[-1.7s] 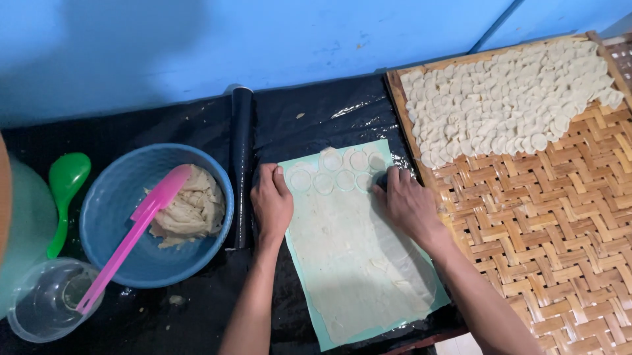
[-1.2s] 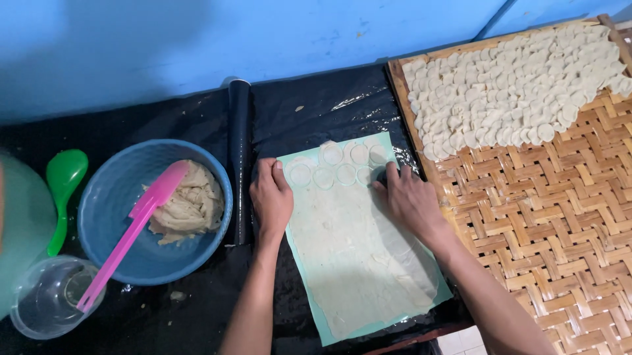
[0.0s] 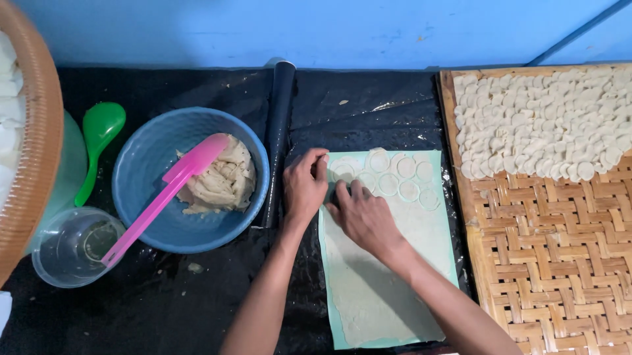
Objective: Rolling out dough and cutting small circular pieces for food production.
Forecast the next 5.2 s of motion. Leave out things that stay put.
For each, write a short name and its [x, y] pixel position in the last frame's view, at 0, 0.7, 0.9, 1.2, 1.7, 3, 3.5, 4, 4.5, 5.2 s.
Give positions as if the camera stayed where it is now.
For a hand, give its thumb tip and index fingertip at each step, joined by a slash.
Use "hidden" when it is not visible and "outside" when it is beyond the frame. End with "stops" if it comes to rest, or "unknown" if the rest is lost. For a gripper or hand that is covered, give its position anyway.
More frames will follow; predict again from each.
small dark round cutter: [339, 197] [365, 198] [366, 207] [361, 203] [362, 207] [383, 192] [385, 195] [418, 201] [398, 198] [396, 195]
green sheet with rolled dough: [385, 247] [389, 249] [389, 248] [388, 247] [389, 248] [383, 237] [388, 237] [381, 233] stops
right hand: [330, 204]/[346, 190] [355, 206]/[373, 194] [358, 218]/[375, 197] [350, 209]/[372, 202] [351, 212]/[370, 202] [372, 196]/[396, 190] [371, 203]/[390, 191] [408, 204]/[427, 192] [384, 203]/[406, 197] [386, 199]/[410, 190]

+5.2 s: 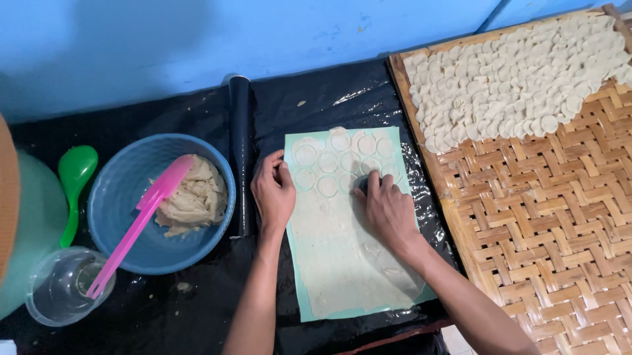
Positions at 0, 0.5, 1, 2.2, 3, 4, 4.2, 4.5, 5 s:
small dark round cutter: [365, 184] [403, 196] [389, 189] [379, 216] [306, 196] [330, 189] [331, 203] stops
green sheet with rolled dough: [354, 222] [354, 222] [352, 220] [360, 210] stops
right hand: [355, 191]/[378, 178] [394, 201]/[415, 187] [381, 192]/[404, 188] [372, 218]/[391, 206] [296, 207]/[313, 189] [316, 198]/[335, 187] [323, 214]/[338, 191] [320, 212]/[334, 194] [321, 208]/[338, 196]

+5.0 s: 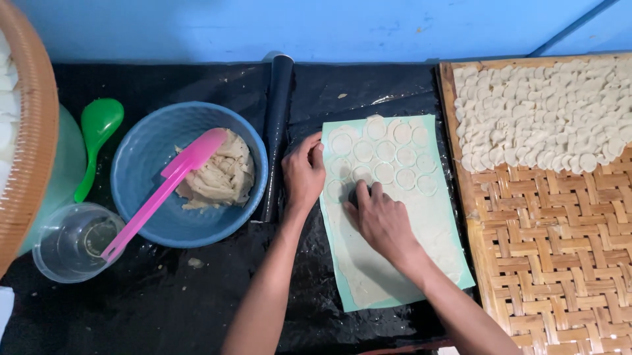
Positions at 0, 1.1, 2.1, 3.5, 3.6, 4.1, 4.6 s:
small dark round cutter: [355, 196] [337, 213] [385, 201] [401, 195] [418, 198] [394, 197] [390, 197]
green sheet with rolled dough: [389, 209] [388, 213] [389, 217] [380, 218] [378, 211] stops
right hand: [348, 202]/[366, 192] [328, 221]/[347, 204] [376, 208]/[394, 190] [389, 201]/[404, 191] [408, 198]/[425, 191] [381, 203]/[400, 188] [379, 200]/[398, 194]

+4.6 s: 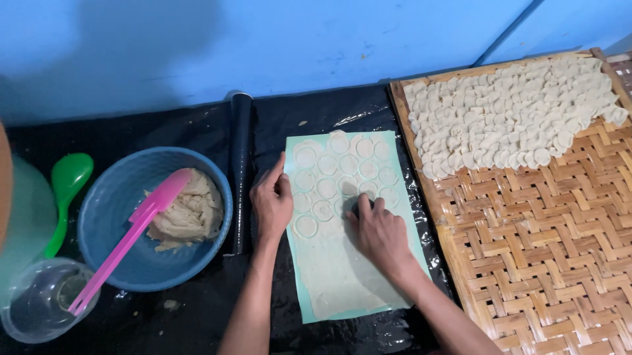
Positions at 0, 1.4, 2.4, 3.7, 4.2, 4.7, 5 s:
small dark round cutter: [359, 208] [379, 208] [399, 228] [322, 219] [325, 218] [308, 243] [305, 240]
green sheet with rolled dough: [353, 223] [345, 218] [344, 217] [345, 206] stops
left hand: [282, 175]/[283, 155] [278, 172]/[279, 157] [280, 172]/[280, 157] [268, 166]/[272, 156] stops
right hand: [349, 213]/[367, 204] [368, 213]/[389, 204] [391, 233]/[410, 216] [312, 229]/[330, 215] [317, 225]/[335, 208] [300, 257]/[315, 232] [297, 247]/[316, 230]

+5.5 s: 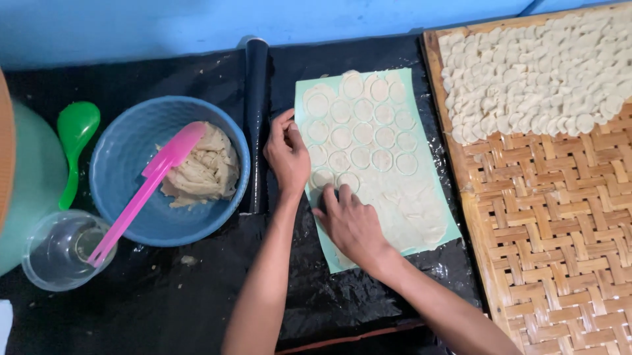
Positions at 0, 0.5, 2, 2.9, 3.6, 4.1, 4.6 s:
small dark round cutter: [326, 200] [376, 182] [409, 192] [390, 183] [432, 188] [412, 178] [411, 179]
right hand: [316, 210]/[334, 189] [367, 191]/[385, 170] [400, 197]/[423, 181] [377, 188]/[401, 182] [422, 191]/[447, 176] [399, 184]/[420, 170] [401, 181]/[424, 174]

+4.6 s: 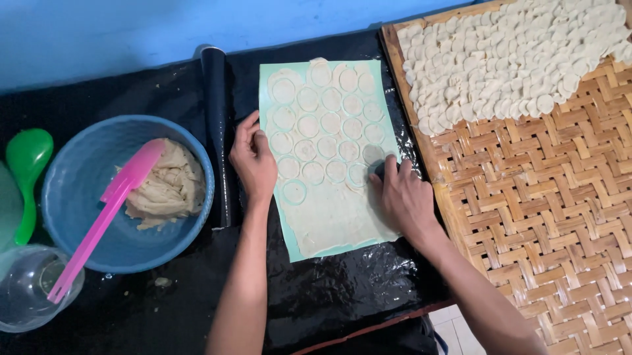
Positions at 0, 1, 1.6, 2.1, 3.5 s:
small dark round cutter: [382, 172] [326, 194] [313, 187] [317, 186] [305, 193]
green sheet with rolled dough: [331, 159] [329, 150] [331, 148] [332, 150] [339, 136]
right hand: [373, 175]/[395, 165] [317, 207]/[331, 181] [305, 193]/[325, 178] [308, 194]/[328, 181] [292, 202]/[315, 189]

